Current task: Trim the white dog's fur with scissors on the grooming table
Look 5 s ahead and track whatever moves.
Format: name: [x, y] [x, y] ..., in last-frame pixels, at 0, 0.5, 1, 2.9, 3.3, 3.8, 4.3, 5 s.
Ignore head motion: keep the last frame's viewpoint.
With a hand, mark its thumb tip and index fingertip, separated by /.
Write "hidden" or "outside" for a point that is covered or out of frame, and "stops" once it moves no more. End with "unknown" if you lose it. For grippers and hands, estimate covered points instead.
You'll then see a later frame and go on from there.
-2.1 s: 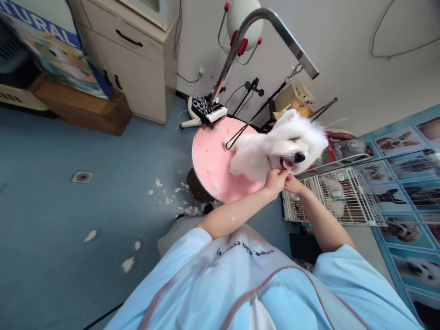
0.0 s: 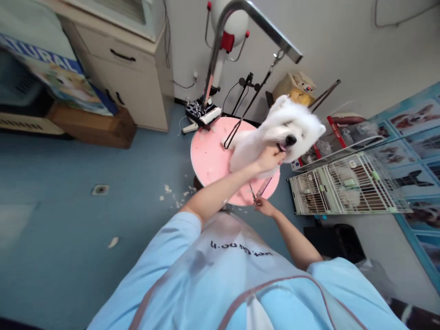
fluffy white dog: [272, 139] [287, 142] [286, 144] [299, 142] [293, 142] [277, 137] [274, 140] [289, 144]
metal grooming scissors: [254, 195] [262, 188] [267, 188] [265, 156] [258, 160] [269, 177] [287, 203] [255, 181]
purple metal comb: [264, 187] [273, 181] hidden hidden hidden [278, 170] [294, 196] [299, 184]
left hand: [284, 153]/[281, 160] [287, 131]/[288, 137] [297, 133]/[296, 139] [292, 137]/[292, 142] [284, 141]/[284, 144] [272, 117]/[269, 123] [259, 113]/[260, 120] [283, 143]/[285, 151]
right hand: [255, 207]/[254, 203] [258, 183]/[258, 188] [271, 187]/[267, 185] [253, 147]/[250, 152] [243, 155]/[242, 160] [270, 186]/[265, 184] [283, 210]/[279, 208] [262, 187]/[258, 188]

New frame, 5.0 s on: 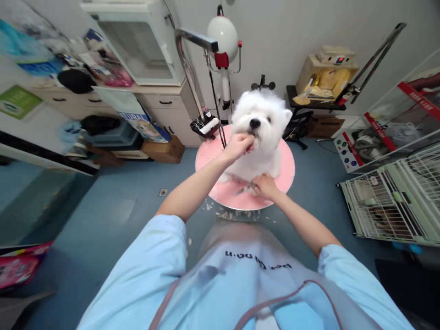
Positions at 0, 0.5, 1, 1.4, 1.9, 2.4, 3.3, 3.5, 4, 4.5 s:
fluffy white dog: [258, 139] [258, 144] [250, 141] [243, 144] [240, 148] [243, 151] [253, 154] stops
metal grooming scissors: [247, 185] [237, 168] [236, 155] [233, 159] [227, 166] [220, 172] [239, 156] [237, 160] [238, 157] [230, 166]
purple metal comb: [286, 187] [250, 161] [240, 139] [231, 142] [222, 171] [215, 198] stops
left hand: [253, 140]/[252, 149] [254, 128]/[255, 131] [248, 128]/[249, 132] [244, 131]/[244, 134] [244, 130]/[244, 134] [245, 135]/[246, 139] [251, 140]/[252, 145] [251, 141]/[253, 145] [249, 140]/[251, 144] [245, 140]/[247, 145]
right hand: [255, 192]/[252, 194] [225, 157]/[227, 163] [221, 150]/[224, 154] [218, 151]/[221, 157] unknown

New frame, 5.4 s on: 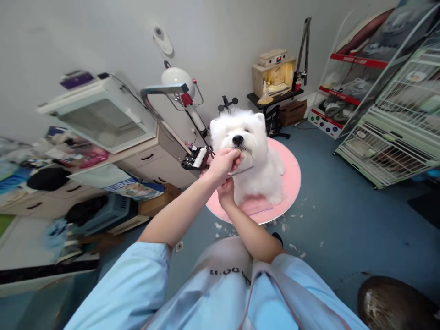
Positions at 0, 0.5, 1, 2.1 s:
fluffy white dog: [250, 159] [250, 159] [247, 149] [240, 147]
metal grooming scissors: [235, 174] [247, 169] hidden [249, 167]
left hand: [240, 154]/[243, 157] [242, 158]/[244, 161] [242, 164]/[244, 168] [232, 164]/[236, 169]
right hand: [216, 177]/[222, 174] [226, 177]/[233, 172] [228, 179]/[236, 177] [233, 179]/[239, 170]

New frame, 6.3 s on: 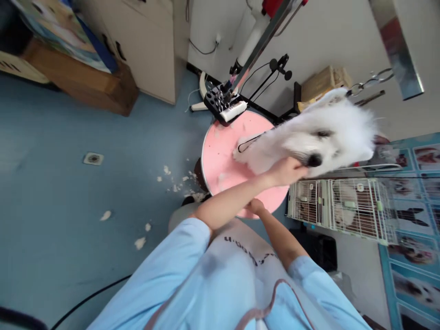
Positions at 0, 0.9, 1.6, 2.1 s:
fluffy white dog: [306, 142] [325, 152] [324, 142] [311, 155]
metal grooming scissors: hidden [251, 213] [261, 170] [232, 198]
left hand: [310, 168]/[302, 176] [314, 146]/[311, 152] [322, 145]/[314, 150] [300, 159]/[296, 159]

